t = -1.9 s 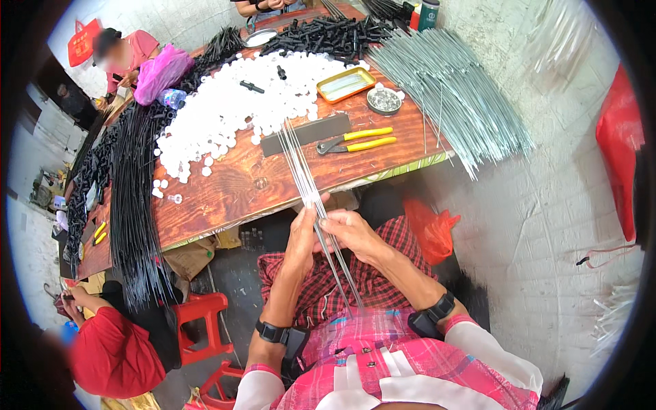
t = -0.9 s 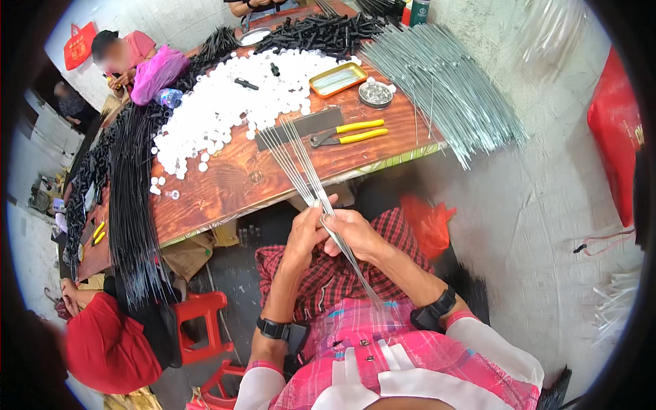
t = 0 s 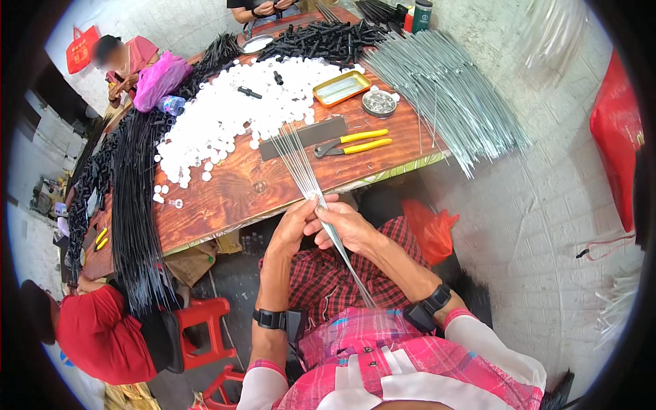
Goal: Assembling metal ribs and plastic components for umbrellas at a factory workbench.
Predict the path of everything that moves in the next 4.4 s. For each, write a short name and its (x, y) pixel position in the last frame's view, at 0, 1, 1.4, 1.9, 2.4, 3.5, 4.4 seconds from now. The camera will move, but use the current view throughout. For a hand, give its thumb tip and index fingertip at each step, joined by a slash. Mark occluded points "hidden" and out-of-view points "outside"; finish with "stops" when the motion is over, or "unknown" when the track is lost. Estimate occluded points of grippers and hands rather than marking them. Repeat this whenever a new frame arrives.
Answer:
bunch of metal umbrella ribs: (319, 203) (332, 242) (331, 250) (271, 233) (294, 202) (297, 202) (302, 190)
yellow-handled pliers: (350, 143) (350, 143) (350, 143) (350, 143) (350, 143) (350, 143) (366, 138)
left hand: (313, 195)/(331, 199) (344, 244)/(347, 220) (347, 258)/(350, 236) (300, 195)/(304, 173) (294, 153)/(306, 139) (313, 208)/(318, 167) (313, 204)/(317, 162)
right hand: (318, 204)/(306, 215) (334, 242)/(325, 258) (332, 252)/(321, 265) (287, 247)/(277, 255) (301, 211)/(294, 221) (307, 215)/(303, 216) (370, 148)/(369, 132)

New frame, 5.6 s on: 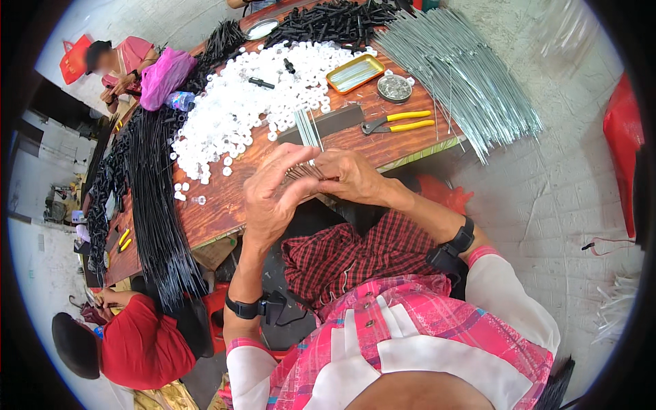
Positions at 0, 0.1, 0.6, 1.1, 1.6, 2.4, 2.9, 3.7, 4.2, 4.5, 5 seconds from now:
bunch of metal umbrella ribs: (314, 164) (313, 161) (315, 156) (314, 155) (320, 181) (321, 175) (327, 177) (328, 176) (327, 167) (328, 172) (321, 179)
short thin tie wire: hidden hidden hidden hidden hidden hidden hidden hidden hidden (337, 74) (313, 152)
left hand: (315, 181)/(308, 150) (309, 175)/(307, 153) (310, 172)/(312, 155) (309, 173)/(311, 160) (304, 170)/(305, 157) (305, 174)/(306, 159) (313, 167)/(315, 153) (310, 171)/(312, 158) (310, 172)/(311, 158) (312, 169)/(314, 156) (310, 166)/(310, 153)
right hand: (317, 192)/(308, 176) (315, 193)/(306, 176) (315, 197)/(311, 184) (315, 196)/(307, 176) (325, 182)/(329, 172) (330, 178)/(325, 166) (340, 157)/(309, 153) (345, 95)/(333, 91) (345, 87)/(346, 86) (341, 74)/(341, 72) (327, 146)/(321, 142)

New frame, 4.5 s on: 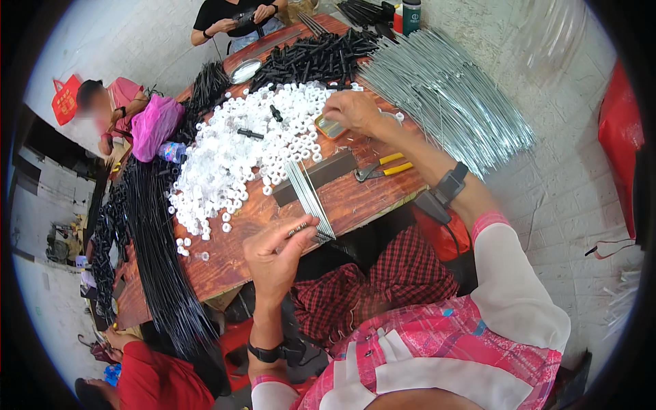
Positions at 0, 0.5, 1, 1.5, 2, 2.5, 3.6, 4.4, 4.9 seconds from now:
bunch of metal umbrella ribs: (324, 232) (318, 239) (319, 242) (320, 244) (322, 245) (321, 246) (321, 233) (313, 215) (311, 213)
short thin tie wire: (324, 116) (307, 219) (311, 223) (309, 229) hidden hidden (310, 204) (323, 229) (315, 242)
left hand: (308, 230)/(308, 218) (306, 227)/(304, 215) (312, 229)/(309, 219) (311, 232)/(312, 220) (314, 232)/(316, 217) (314, 233)/(318, 215) (318, 223)/(322, 217) (335, 231)/(327, 207) (330, 228)/(321, 197)
right hand: (328, 116)/(328, 114) (320, 212)/(314, 209) (322, 223)/(320, 216) (322, 232)/(313, 221) (322, 230)/(322, 220) (319, 234)/(319, 221) (325, 186)/(308, 178) (317, 251)/(313, 235) (322, 253)/(311, 242)

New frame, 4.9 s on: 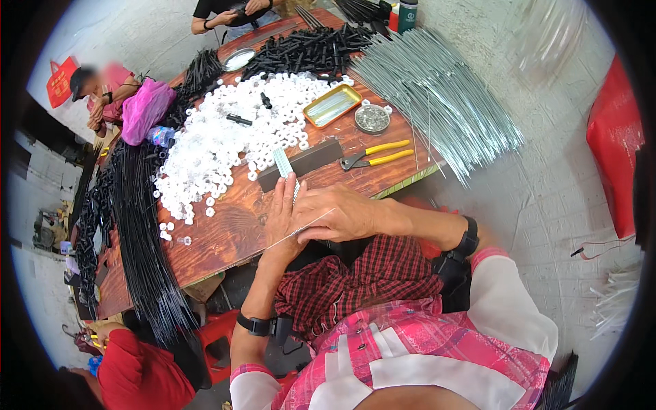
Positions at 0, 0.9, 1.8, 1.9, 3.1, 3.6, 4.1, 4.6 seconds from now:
bunch of metal umbrella ribs: (297, 200) (311, 220) stops
short thin tie wire: (300, 230) (316, 249) (320, 249) (318, 250) (320, 249) (321, 251) (319, 250) (316, 238)
short thin tie wire: hidden (313, 106) (285, 146) (286, 145) (280, 145) (279, 146) (276, 147) (280, 152)
left hand: (316, 218)/(308, 185) (329, 228)/(306, 185) (330, 228)/(305, 185) (330, 228)/(305, 185) (329, 228)/(305, 185) (329, 228)/(305, 185) (330, 227)/(305, 185) (324, 228)/(309, 182)
right hand: (307, 240)/(296, 227) (318, 107)/(320, 105) (296, 141)/(289, 142) (297, 141)/(289, 142) (289, 140)/(283, 143) (291, 142)/(279, 143) (287, 140)/(278, 142) (311, 161)/(296, 161)

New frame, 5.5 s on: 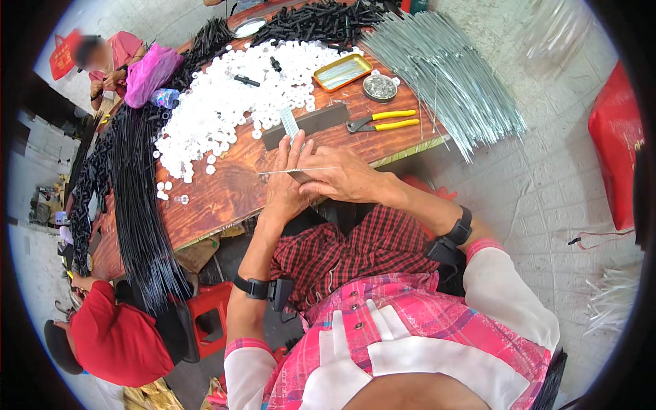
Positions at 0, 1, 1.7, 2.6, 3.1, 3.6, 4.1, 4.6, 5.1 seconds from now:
bunch of metal umbrella ribs: (302, 176) (331, 153) (337, 171) (344, 164) (345, 182) (328, 198) (320, 195) (334, 184) (334, 186)
short thin tie wire: (297, 170) hidden (306, 79) (315, 82) (316, 111) (287, 129) (279, 130) (300, 119) (302, 120)
left hand: (319, 183)/(313, 142) (299, 144)/(311, 130) (361, 261)/(369, 256) (371, 238)/(372, 237) (373, 252)/(375, 248) (356, 259)/(359, 253) (277, 142)/(279, 139) (241, 159)/(241, 154) (211, 149)/(206, 143)
right hand: (307, 190)/(299, 176) (338, 181)/(348, 172) (333, 176)/(336, 181) (340, 161)/(331, 179) (343, 183)/(336, 204) (328, 199)/(325, 218) (323, 198)/(321, 217) (331, 184)/(327, 204) (333, 185)/(329, 205)

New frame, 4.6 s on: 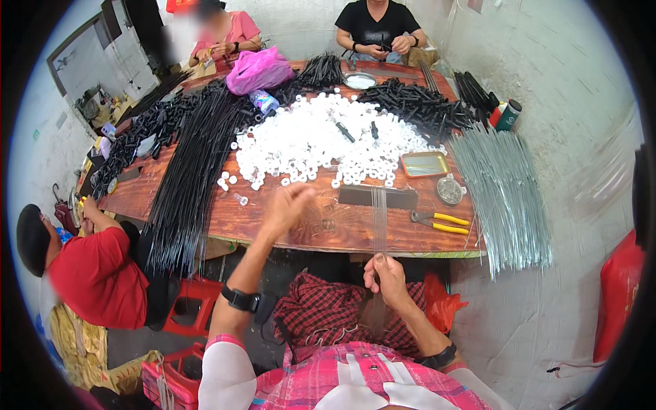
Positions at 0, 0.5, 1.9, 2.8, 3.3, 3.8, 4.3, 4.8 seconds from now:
bunch of metal umbrella ribs: (380, 254) (380, 256) (366, 262) (373, 260) (359, 263) stops
short thin tie wire: (378, 189) (379, 190) (344, 191) (360, 190) (347, 194) stops
white plastic notch ring: hidden hidden hidden (306, 181) (317, 186) (329, 190) (333, 196) (332, 195)
left hand: (315, 196)/(316, 191) (287, 170)/(284, 162) (302, 200)/(312, 193) (315, 182)/(311, 174) (313, 192)/(314, 175) (322, 197)/(328, 179) (323, 202)/(330, 185) (322, 199)/(329, 185)
right hand: (379, 253)/(366, 268) (380, 255)/(367, 270) (367, 262)/(355, 278) (374, 262)/(360, 277) (362, 266)/(350, 281) stops

